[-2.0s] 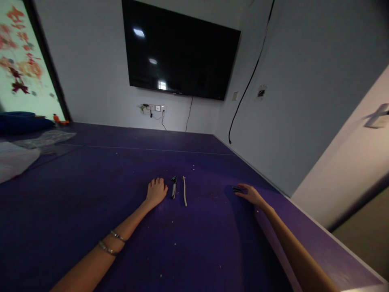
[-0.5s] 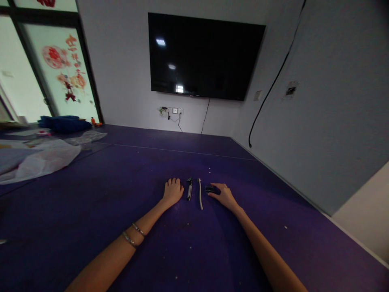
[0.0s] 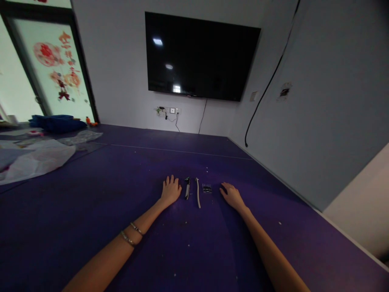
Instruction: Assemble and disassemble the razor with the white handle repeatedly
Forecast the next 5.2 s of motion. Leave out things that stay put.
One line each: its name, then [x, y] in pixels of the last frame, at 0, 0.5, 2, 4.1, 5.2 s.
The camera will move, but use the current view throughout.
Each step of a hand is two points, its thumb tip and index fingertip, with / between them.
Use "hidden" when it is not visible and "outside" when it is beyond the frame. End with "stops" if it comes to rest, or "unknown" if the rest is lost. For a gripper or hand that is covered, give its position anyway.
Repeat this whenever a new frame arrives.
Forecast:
black and white razor handle: [187, 188] [187, 188] [186, 187] [177, 190] [193, 178]
left hand: [179, 186]/[178, 180] [180, 186]/[179, 181] [190, 180]/[188, 183] [182, 180]/[181, 184] [197, 177]/[198, 175]

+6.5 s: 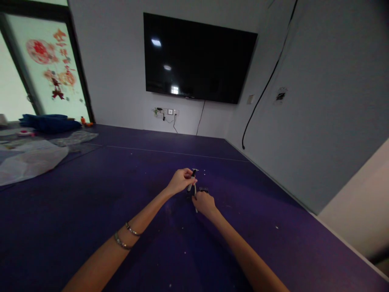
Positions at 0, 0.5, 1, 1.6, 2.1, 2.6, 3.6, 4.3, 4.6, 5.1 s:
white toothbrush: [195, 196] [213, 169] [209, 171] [208, 173] [211, 171] [210, 173] [213, 172] [216, 176] stops
right hand: [194, 197]/[197, 199] [218, 173]/[213, 170] [216, 174]/[211, 171] [215, 176]/[210, 173] [217, 174]/[213, 171] [217, 176]/[213, 173] [218, 176]/[214, 173] [220, 179]/[215, 176] stops

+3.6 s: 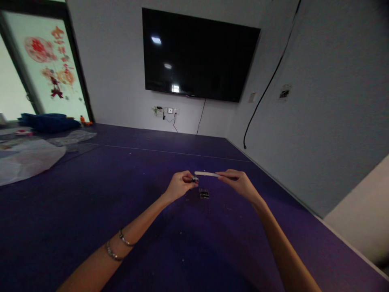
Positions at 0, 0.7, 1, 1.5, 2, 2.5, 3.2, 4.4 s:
white toothbrush: [214, 174] [217, 179] [215, 180] [217, 179] [215, 177] [214, 176] [211, 179] [215, 166]
right hand: [219, 178]/[215, 175] [221, 181]/[215, 178] [220, 182]/[215, 179] [220, 181]/[216, 178] [220, 180]/[216, 176] [220, 178]/[216, 175] [218, 180]/[213, 176] [219, 173]/[215, 166]

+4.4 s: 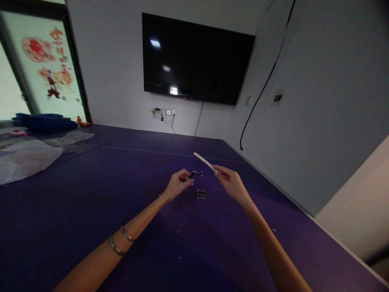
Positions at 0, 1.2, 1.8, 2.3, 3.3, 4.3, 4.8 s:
white toothbrush: [211, 166] [200, 201] [204, 195] [201, 198] [203, 195] [201, 199] [202, 195]
right hand: [215, 173]/[211, 166] [201, 206]/[202, 192] stops

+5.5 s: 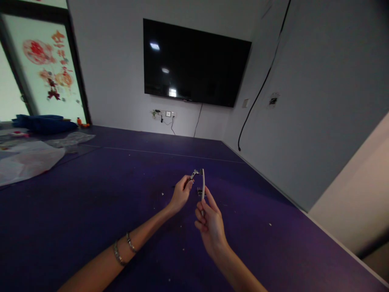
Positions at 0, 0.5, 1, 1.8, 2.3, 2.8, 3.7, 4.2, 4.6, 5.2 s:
black and white razor handle: [188, 179] [189, 180] [189, 182] [187, 180] [190, 182] [190, 188] [189, 185] [188, 179] stops
white toothbrush: [203, 193] [200, 194] [222, 167] [209, 177] [209, 181] [209, 182] [207, 178] [206, 171] [211, 170] [209, 178]
right hand: [202, 201]/[204, 189] [199, 202]/[201, 189] [224, 172]/[218, 165] [213, 173]/[215, 185] [213, 176]/[214, 189] [212, 178]/[212, 190] [211, 175]/[209, 188] [208, 174]/[203, 176] [215, 174]/[209, 169] [214, 180]/[208, 176]

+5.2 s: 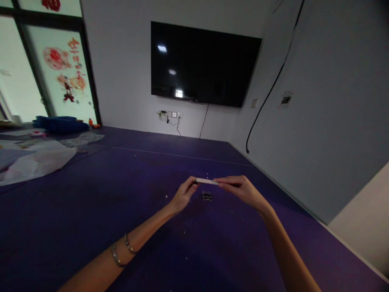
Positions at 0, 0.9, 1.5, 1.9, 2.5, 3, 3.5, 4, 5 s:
white toothbrush: [215, 182] [218, 184] [221, 176] [209, 192] [202, 200] [198, 206] [197, 200] [198, 202] [202, 202]
right hand: [220, 185]/[213, 181] [223, 186]/[216, 182] [223, 179]/[218, 174] [207, 182]/[203, 186] [201, 189]/[199, 199] [198, 193]/[195, 201] [196, 190]/[194, 199] [198, 191]/[196, 199] [201, 191]/[199, 198]

